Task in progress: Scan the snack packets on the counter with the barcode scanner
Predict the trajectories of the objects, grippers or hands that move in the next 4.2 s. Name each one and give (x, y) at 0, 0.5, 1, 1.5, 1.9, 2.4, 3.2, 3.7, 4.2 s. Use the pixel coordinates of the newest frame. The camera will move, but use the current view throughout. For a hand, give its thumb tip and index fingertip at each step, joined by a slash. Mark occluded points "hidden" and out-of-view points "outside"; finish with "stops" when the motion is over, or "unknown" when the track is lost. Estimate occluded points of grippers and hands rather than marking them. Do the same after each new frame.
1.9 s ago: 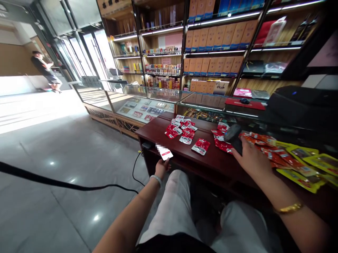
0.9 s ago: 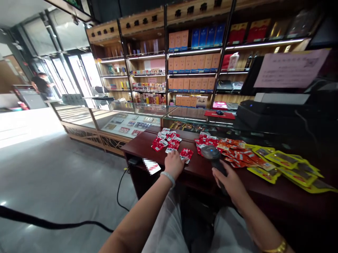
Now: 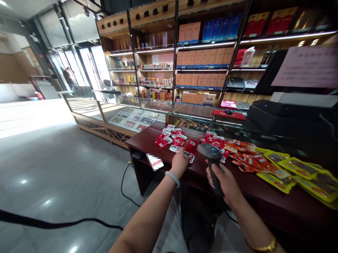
black barcode scanner: (212, 159) (214, 159) (234, 158) (229, 155) (228, 153) (218, 145) (221, 150) (234, 152) (224, 139)
red and white snack packet: (191, 150) (189, 149) (182, 147) (175, 145) stops
red and white snack packet: hidden hidden hidden hidden hidden (209, 151) (209, 151) (208, 146) (201, 137)
left hand: (190, 156)/(186, 152) (190, 154)/(185, 150) (185, 139)/(180, 131) (209, 146)/(202, 144) (202, 144)/(201, 145) (195, 146)/(194, 147) (202, 150)/(196, 148) (205, 150)/(203, 147) (197, 143)/(194, 142)
right hand: (211, 164)/(208, 164) (214, 164)/(210, 163) (233, 161)/(232, 166) (230, 156)/(230, 163) (228, 154)/(227, 160) (218, 145)/(216, 152) (221, 152)/(220, 157) (235, 152)/(233, 159) (225, 140)/(223, 147)

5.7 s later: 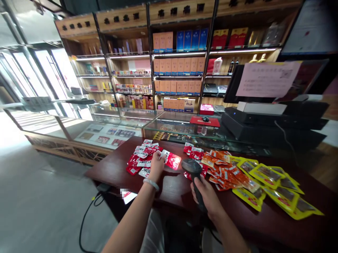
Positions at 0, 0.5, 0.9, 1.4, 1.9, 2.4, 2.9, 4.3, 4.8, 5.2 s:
black barcode scanner: (194, 174) (199, 174) (214, 175) (206, 179) (189, 175) (212, 176) (212, 175) (219, 170) (211, 170) (194, 165)
red and white snack packet: hidden hidden (194, 169) (179, 157) (157, 150) hidden hidden hidden hidden hidden
red and white snack packet: hidden hidden hidden hidden (200, 171) (200, 172) (195, 166) hidden hidden hidden
red and white snack packet: hidden hidden hidden hidden hidden hidden hidden (188, 146) (188, 154) (176, 150)
right hand: (194, 177)/(194, 184) (200, 178)/(199, 184) (215, 178)/(210, 178) (208, 183)/(206, 190) (191, 180)/(192, 187) (212, 180)/(210, 185) (214, 178)/(208, 178) (220, 171)/(217, 177) (212, 173)/(211, 181) (196, 169)/(196, 177)

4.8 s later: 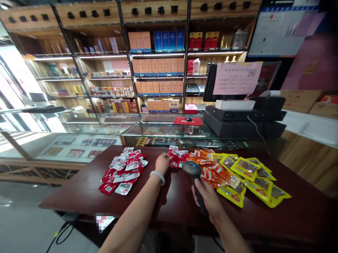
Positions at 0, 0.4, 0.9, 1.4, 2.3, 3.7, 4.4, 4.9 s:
black barcode scanner: (194, 175) (176, 173) (172, 165) (190, 164) (175, 168) (182, 165) (169, 157) (178, 157)
red and white snack packet: (174, 158) (160, 156) (145, 151) (149, 152) hidden hidden hidden hidden
left hand: (171, 158)/(170, 159) (154, 156)/(154, 157) (148, 153)/(144, 150) (174, 154)/(168, 152) unknown
right hand: (195, 179)/(195, 187) (177, 178)/(179, 186) (172, 168)/(173, 173) (191, 165)/(190, 170) (176, 171)/(177, 178) (183, 168)/(184, 175) (169, 159)/(169, 164) (179, 159)/(179, 166)

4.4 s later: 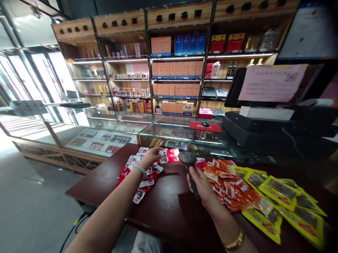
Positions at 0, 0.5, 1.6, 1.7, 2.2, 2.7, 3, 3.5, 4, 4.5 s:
black barcode scanner: (189, 164) (199, 166) (196, 175) (190, 176) (189, 180) (221, 188) (223, 188) (201, 165) (220, 163) (223, 158)
red and white snack packet: hidden (190, 160) (175, 167) (171, 170) (151, 160) hidden hidden hidden hidden hidden
red and white snack packet: hidden hidden hidden hidden (202, 172) (204, 170) (203, 169) (186, 162) hidden hidden
left hand: (165, 156)/(164, 152) (155, 151)/(150, 144) (171, 165)/(167, 166) (167, 168)/(163, 168) (156, 159)/(149, 156) (200, 169)/(191, 169) (197, 169)/(192, 168) (182, 165)/(179, 166) (177, 160)/(169, 152) (208, 163)/(200, 162)
right hand: (190, 167)/(188, 171) (201, 168)/(200, 176) (199, 179)/(197, 188) (193, 180)/(192, 190) (193, 186)/(190, 193) (226, 192)/(216, 192) (229, 193)/(220, 195) (205, 168)/(203, 177) (221, 158)/(218, 165) (227, 157)/(224, 166)

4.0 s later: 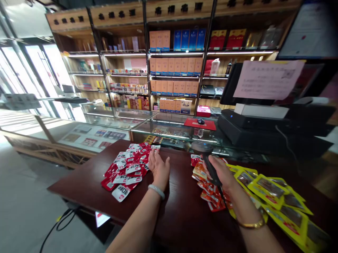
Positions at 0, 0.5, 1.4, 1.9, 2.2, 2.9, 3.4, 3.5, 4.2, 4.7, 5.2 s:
black barcode scanner: (208, 161) (211, 156) (198, 162) (188, 168) (187, 168) (201, 159) (201, 160) (200, 161) (189, 166) (193, 163) (201, 160)
red and white snack packet: (196, 160) (200, 159) (175, 155) (169, 151) (163, 148) (156, 151) (156, 151) (156, 151) hidden hidden hidden
orange snack packet: hidden hidden (190, 164) (190, 164) (190, 164) (190, 164) (189, 165) (189, 167) (174, 149) (169, 150) (167, 155)
left hand: (166, 158)/(158, 150) (199, 161)/(192, 160) (170, 154)/(171, 157) (165, 151)/(166, 153) (157, 151)/(158, 149) (186, 165)/(187, 157) (187, 169)/(183, 162) (187, 171)/(182, 164) (171, 151)/(172, 152) (168, 153)/(163, 148) (199, 173)/(189, 158)
right hand: (208, 156)/(205, 163) (215, 155)/(212, 164) (200, 164)/(202, 172) (192, 173)/(192, 178) (191, 173)/(191, 179) (206, 161)/(205, 170) (205, 161)/(203, 172) (204, 162)/(203, 172) (194, 169)/(194, 177) (198, 166)/(197, 174) (206, 161)/(203, 170)

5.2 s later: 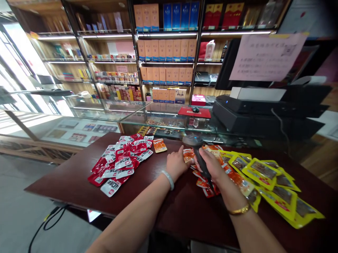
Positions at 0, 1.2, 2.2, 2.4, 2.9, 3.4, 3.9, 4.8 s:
black barcode scanner: (194, 148) (188, 150) (201, 145) (212, 143) (228, 155) (227, 162) (179, 179) (207, 188)
orange snack packet: (189, 156) (167, 135) (164, 145) (158, 146) stops
orange snack packet: hidden hidden hidden hidden (204, 149) (191, 156) (170, 170) (153, 160)
left hand: (193, 162)/(183, 147) (168, 142)/(166, 138) (166, 145)/(164, 138) (179, 151)/(178, 144) (201, 152)/(206, 144) (190, 156)/(186, 153) (167, 164)/(166, 164) (193, 155)/(189, 152)
right hand: (200, 148)/(197, 159) (193, 154)/(192, 162) (206, 146)/(202, 154) (216, 144)/(213, 154) (233, 156)/(230, 166) (232, 166)/(228, 176) (182, 185)/(182, 194) (212, 199)/(207, 204)

